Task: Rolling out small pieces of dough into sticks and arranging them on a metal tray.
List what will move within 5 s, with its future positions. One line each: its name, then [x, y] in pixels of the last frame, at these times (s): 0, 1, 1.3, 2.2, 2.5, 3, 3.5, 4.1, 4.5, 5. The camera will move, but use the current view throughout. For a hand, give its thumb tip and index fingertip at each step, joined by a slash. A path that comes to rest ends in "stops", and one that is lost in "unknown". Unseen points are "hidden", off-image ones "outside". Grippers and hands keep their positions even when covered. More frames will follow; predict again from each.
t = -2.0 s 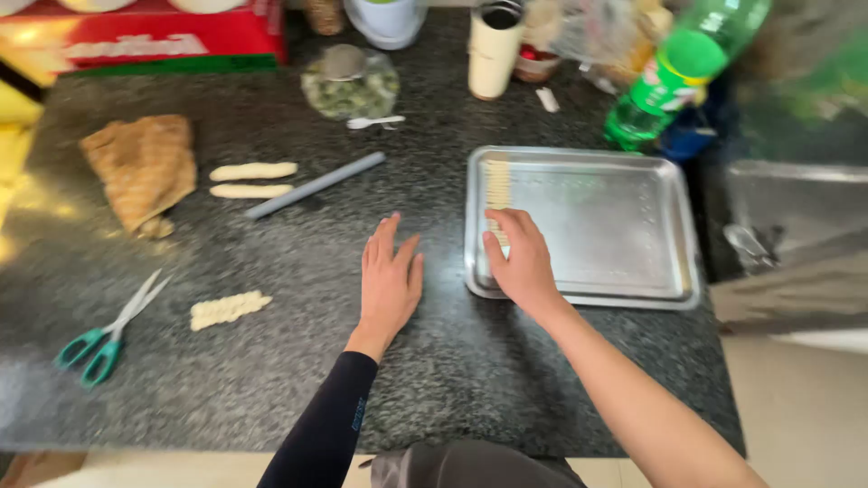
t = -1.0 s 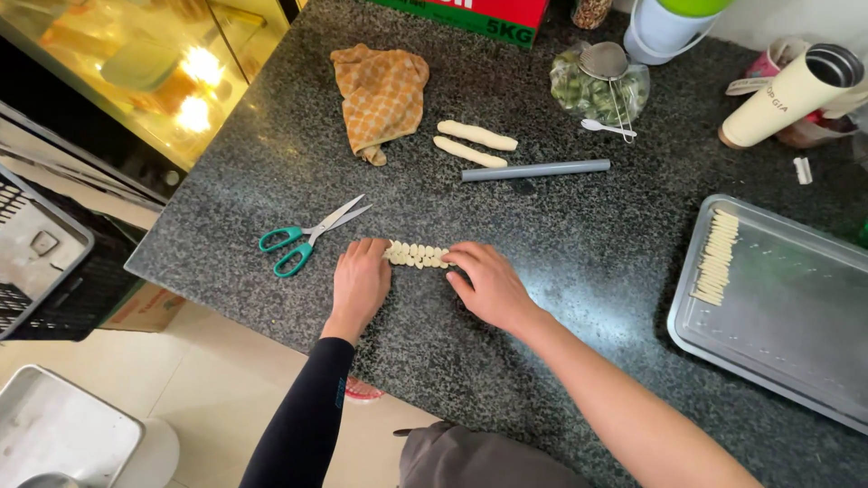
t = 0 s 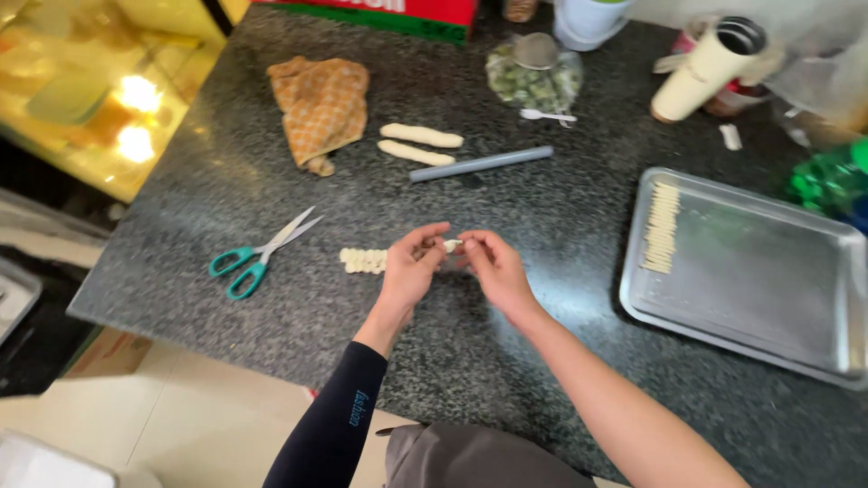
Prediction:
gray rolling pin: [481, 164] [481, 164] [481, 164] [481, 164] [481, 164] [481, 164] [481, 164] [498, 200] [524, 284] [527, 276]
small dough piece: [452, 245] [514, 245] [520, 247] [538, 272] [539, 279] [541, 274] stops
left hand: [442, 248]/[448, 228] [509, 244]/[512, 226] [512, 249]/[515, 230] [531, 274]/[529, 270] [530, 285]/[535, 268] [533, 305]/[537, 273] [526, 268]/[527, 237] [482, 213]/[480, 199] [513, 289]/[528, 262] [528, 265]/[518, 228]
right hand: [469, 244]/[459, 240] [525, 248]/[512, 247] [528, 248]/[520, 248] [536, 308]/[544, 276] [538, 305]/[545, 275] [546, 308]/[544, 278] [552, 268]/[555, 246] [571, 229]/[584, 198] [554, 292]/[554, 268] [555, 258]/[561, 231]

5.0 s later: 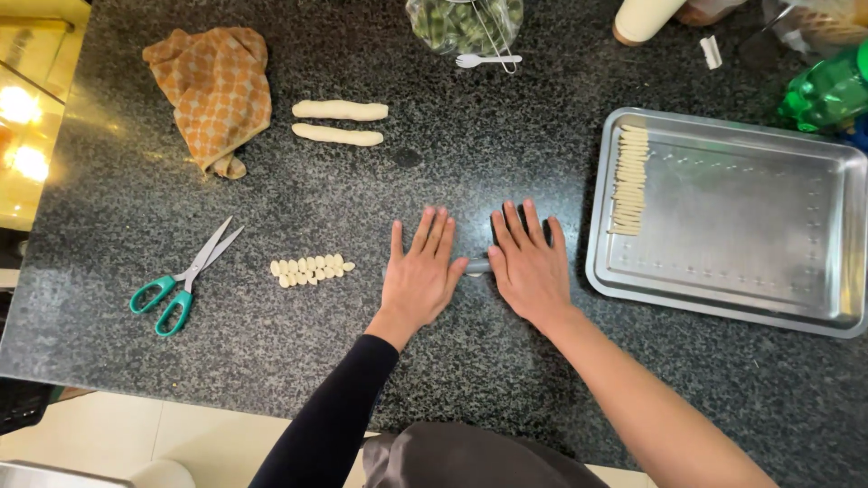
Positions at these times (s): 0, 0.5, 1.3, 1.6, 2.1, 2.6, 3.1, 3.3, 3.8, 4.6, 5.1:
gray rolling pin: [469, 267] [469, 249] [463, 267] [465, 263] [465, 284] [447, 225] stops
left hand: [464, 260]/[449, 218] [457, 226]/[454, 186] [454, 273]/[449, 240] [453, 243]/[448, 206] [459, 294]/[453, 255] [430, 259]/[435, 220] [468, 293]/[471, 268] [474, 287]/[478, 256] [473, 290]/[473, 259] [472, 302]/[471, 269] [472, 305]/[471, 271]
right hand: [493, 248]/[498, 213] [484, 216]/[504, 170] [496, 266]/[503, 249] [497, 239]/[502, 208] [499, 279]/[502, 244] [488, 302]/[484, 279] [493, 298]/[494, 269] [494, 291]/[493, 266] [485, 300]/[482, 270] [483, 306]/[482, 276] [486, 311]/[483, 280]

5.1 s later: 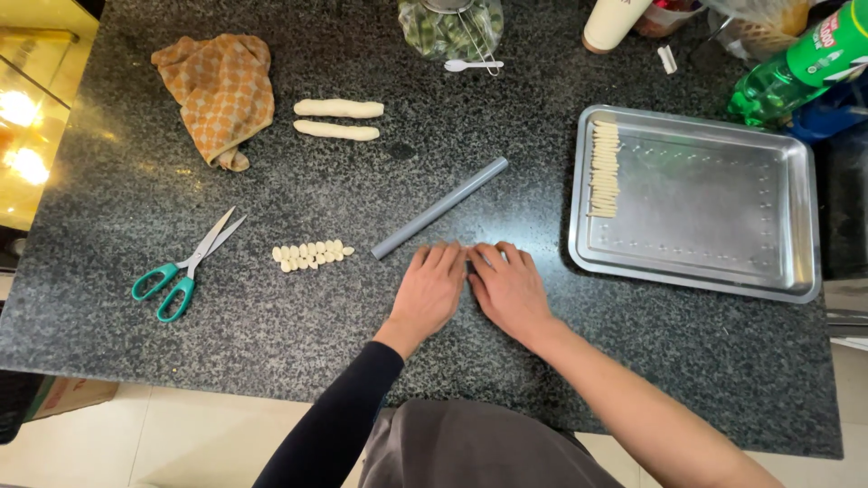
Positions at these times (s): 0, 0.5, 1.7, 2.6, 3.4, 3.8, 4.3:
small dough piece: [467, 251] [468, 252] [467, 255] [467, 260] [468, 267] [476, 281] hidden
left hand: [461, 277]/[459, 246] [462, 278]/[460, 245] [463, 284]/[460, 252] [459, 294]/[458, 262] [458, 277]/[461, 261] [468, 285]/[466, 277] [483, 304]/[470, 265]
right hand: [474, 281]/[470, 251] [474, 281]/[472, 253] [473, 291]/[470, 260] [474, 300]/[471, 270] [475, 277]/[475, 263] [485, 286]/[485, 277] [483, 306]/[479, 268]

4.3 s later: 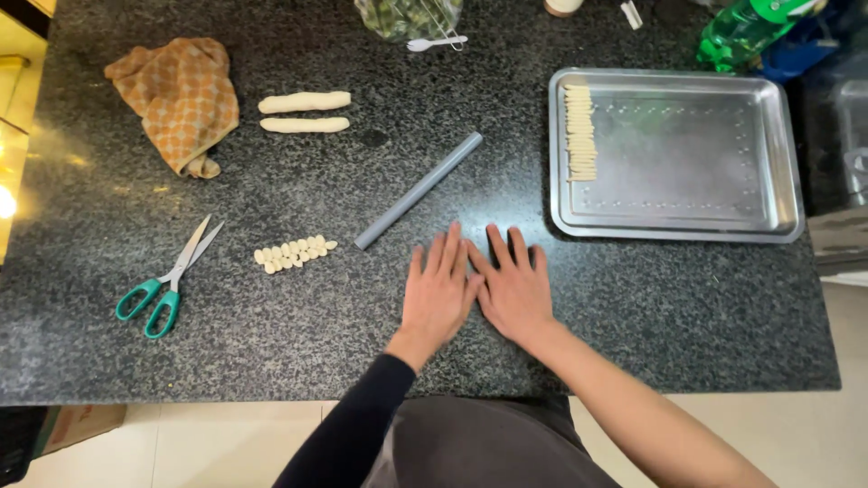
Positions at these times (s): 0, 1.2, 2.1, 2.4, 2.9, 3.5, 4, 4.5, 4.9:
small dough piece: hidden [469, 237] [469, 243] [469, 244] [469, 246] [464, 250] [475, 244] [475, 247] [518, 236]
left hand: [477, 277]/[460, 240] [470, 261]/[464, 226] [477, 284]/[469, 243] [463, 273]/[459, 239] [460, 277]/[458, 240] [466, 287]/[462, 251] [469, 280]/[466, 241] [462, 252]/[461, 244] [498, 239]/[496, 235]
right hand: [477, 280]/[469, 241] [474, 265]/[474, 227] [477, 286]/[476, 245] [478, 278]/[477, 240] [481, 282]/[481, 241] [481, 289]/[479, 249] [485, 283]/[487, 241] [489, 252]/[490, 246] [531, 240]/[535, 237]

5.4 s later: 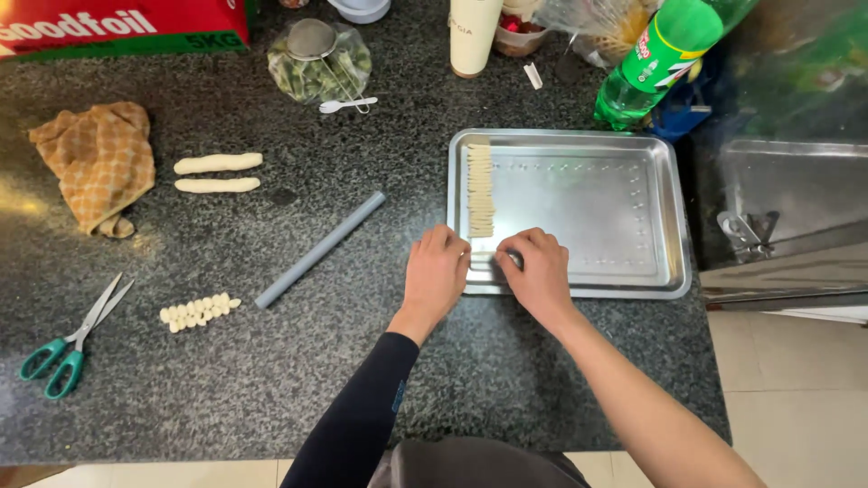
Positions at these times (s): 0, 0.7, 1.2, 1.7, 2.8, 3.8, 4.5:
gray rolling pin: [320, 249] [320, 249] [320, 249] [320, 249] [304, 262] stops
small dough piece: [483, 253] [485, 238] [485, 236] [483, 234] [465, 244] stops
small dough piece: hidden hidden hidden hidden hidden [130, 342] [149, 337]
left hand: [466, 257]/[467, 253] [471, 235]/[470, 229] [471, 234]/[470, 226] [464, 247]/[468, 229] [220, 331]/[219, 321] [116, 357]/[120, 340] [143, 353]/[132, 323]
right hand: [500, 257]/[502, 253] [502, 238]/[505, 236] [502, 237]/[504, 233] [507, 250]/[504, 232] [319, 270]/[314, 253] [145, 375]/[116, 352] [163, 342]/[166, 330]

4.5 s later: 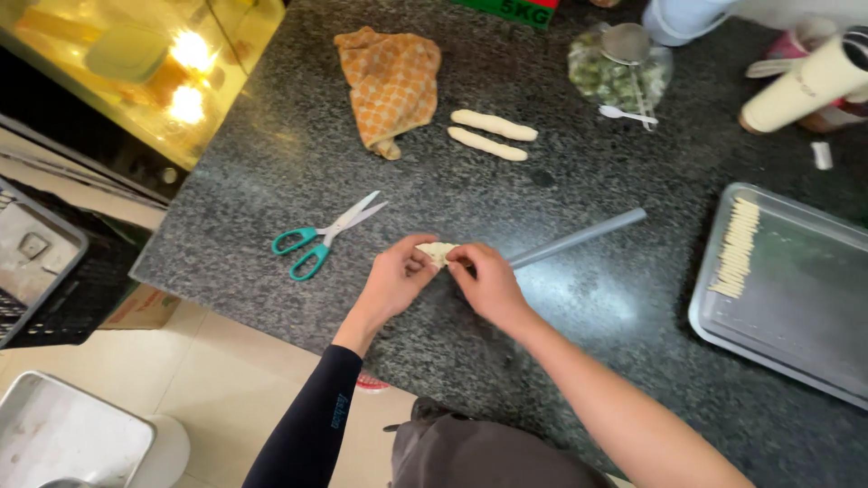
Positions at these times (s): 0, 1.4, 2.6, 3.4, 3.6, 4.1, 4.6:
gray rolling pin: [570, 241] [570, 241] [570, 241] [586, 300] [587, 302] [586, 284] [584, 286]
small dough piece: [437, 256] [599, 300] stops
left hand: [434, 269]/[434, 239] [612, 301]/[608, 283] [605, 327]/[610, 294] [575, 315]/[601, 288] [597, 311]/[594, 276] [595, 266]/[587, 228] [593, 304]/[602, 256]
right hand: [452, 266]/[452, 256] [656, 305]/[653, 290] [623, 335]/[623, 299] [631, 315]/[631, 293] [634, 307]/[637, 276] [628, 264]/[633, 233] [632, 283]/[638, 251]

